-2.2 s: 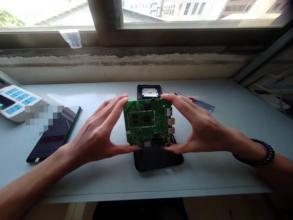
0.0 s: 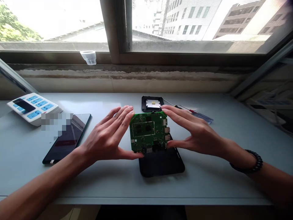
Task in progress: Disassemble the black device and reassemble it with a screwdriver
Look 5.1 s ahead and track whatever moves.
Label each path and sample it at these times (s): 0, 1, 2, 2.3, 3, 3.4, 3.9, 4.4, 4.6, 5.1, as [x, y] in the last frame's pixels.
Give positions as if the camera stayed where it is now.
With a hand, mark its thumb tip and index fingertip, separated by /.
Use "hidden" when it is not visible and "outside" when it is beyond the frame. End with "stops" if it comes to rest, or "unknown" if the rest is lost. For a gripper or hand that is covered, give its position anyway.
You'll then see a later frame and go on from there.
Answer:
left hand: [142, 155]/[137, 111] [142, 153]/[142, 110] [141, 153]/[143, 110] [141, 152]/[142, 113] [139, 161]/[140, 112] [141, 169]/[142, 113] [140, 169]/[141, 113] [147, 150]/[141, 136] [147, 149]/[141, 136] [146, 160]/[142, 120]
right hand: [167, 144]/[164, 108] [165, 142]/[165, 107] [166, 143]/[168, 107] [167, 143]/[170, 108] [166, 150]/[164, 110] [170, 157]/[159, 112] [170, 154]/[159, 114] [173, 150]/[154, 128] [172, 149]/[154, 128] [173, 152]/[156, 118]

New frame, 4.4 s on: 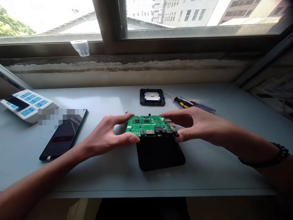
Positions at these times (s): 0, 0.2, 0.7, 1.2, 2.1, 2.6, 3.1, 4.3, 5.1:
green circuit board: [150, 126] [150, 126] [151, 126] [145, 127] [146, 127] [148, 132] [147, 134] [122, 98] [123, 100]
left hand: [143, 144]/[139, 130] [143, 143]/[139, 130] [143, 154]/[140, 113] [137, 148]/[135, 105] [141, 150]/[134, 106] [144, 160]/[141, 114] [144, 170]/[143, 108] [110, 123]/[113, 131] [131, 132]/[130, 130]
right hand: [172, 143]/[152, 121] [171, 142]/[152, 121] [172, 145]/[154, 110] [165, 142]/[163, 97] [165, 156]/[169, 94] [159, 145]/[157, 105] [159, 145]/[159, 108] [130, 108]/[132, 97] [125, 97]/[129, 85]

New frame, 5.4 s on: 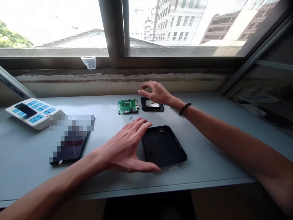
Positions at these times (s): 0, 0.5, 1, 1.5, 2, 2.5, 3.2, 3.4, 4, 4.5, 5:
black plastic case shell: [164, 145] [144, 142] [122, 134] [123, 134] [128, 132] stops
black cover with metal plate: [152, 105] [152, 105] [152, 105] [152, 105] [152, 105] [153, 104] [157, 110] [158, 110] [162, 123] stops
left hand: [159, 172]/[153, 126] [129, 161]/[140, 121] [102, 141]/[118, 116] [116, 147]/[121, 113] [132, 125]/[128, 128] [124, 118]/[134, 118] [125, 124]/[135, 125] [126, 126]/[134, 126] [128, 128]/[138, 128] [137, 131]/[143, 130] [156, 137]/[152, 137]
right hand: [138, 92]/[141, 90] [163, 103]/[164, 105] [166, 103]/[166, 105] [164, 107]/[163, 107] [162, 113]/[158, 109] [160, 117]/[154, 108] [163, 111]/[161, 113] [160, 112]/[157, 105] [162, 135]/[156, 121] [179, 107]/[191, 110] [179, 110]/[188, 110]

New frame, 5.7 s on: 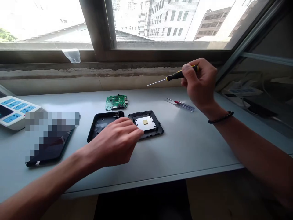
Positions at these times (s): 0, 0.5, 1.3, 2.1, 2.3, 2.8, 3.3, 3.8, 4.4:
black cover with metal plate: [146, 124] [146, 125] [151, 130] stops
black and yellow screwdriver: [176, 75] [167, 100] [166, 106] [162, 105] [162, 104] [161, 105] [148, 100] [145, 105] [145, 105]
left hand: [136, 135]/[140, 142] [141, 138]/[141, 132] [146, 141]/[145, 124] [146, 139]/[143, 125] [145, 139]/[141, 126] [145, 139]/[141, 127] [146, 138]/[141, 122] [145, 140]/[141, 124] [143, 140]/[140, 127]
right hand: [182, 65]/[185, 74] [169, 86]/[169, 92] [171, 90]/[171, 100] [165, 92]/[166, 100] [166, 90]/[166, 99] [166, 92]/[166, 100] [140, 95]/[151, 100] [137, 103]/[158, 99] [137, 101]/[158, 99]

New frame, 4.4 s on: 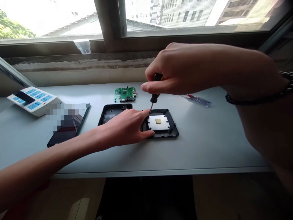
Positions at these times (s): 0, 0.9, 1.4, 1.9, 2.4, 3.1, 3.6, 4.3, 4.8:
right hand: [147, 90]/[170, 87] [159, 95]/[157, 98] [147, 87]/[154, 85] [145, 81]/[159, 86] [150, 84]/[151, 82] [143, 79]/[161, 86] [147, 86]/[149, 81] [149, 80]/[154, 83] [147, 80]/[152, 80]

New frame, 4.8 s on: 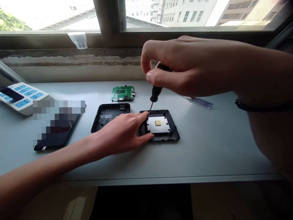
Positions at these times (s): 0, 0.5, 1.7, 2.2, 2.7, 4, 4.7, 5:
black and yellow screwdriver: [156, 91] [156, 91] [165, 75] [186, 65] [182, 81] [157, 101] [157, 98] [156, 103]
small black screw: hidden hidden [150, 111] [150, 103] stops
left hand: [150, 134]/[148, 120] [151, 134]/[148, 120] [148, 114]/[147, 120] [146, 103]/[149, 105] [155, 136]/[152, 118] [154, 139]/[151, 123] [153, 138]/[149, 125] [154, 138]/[149, 125]
right hand: [147, 78]/[152, 79] [147, 80]/[151, 80] [159, 67]/[158, 62] [181, 48]/[184, 45] [174, 63]/[184, 69] [150, 92]/[157, 89] [147, 92]/[153, 90] [150, 91]/[153, 89]

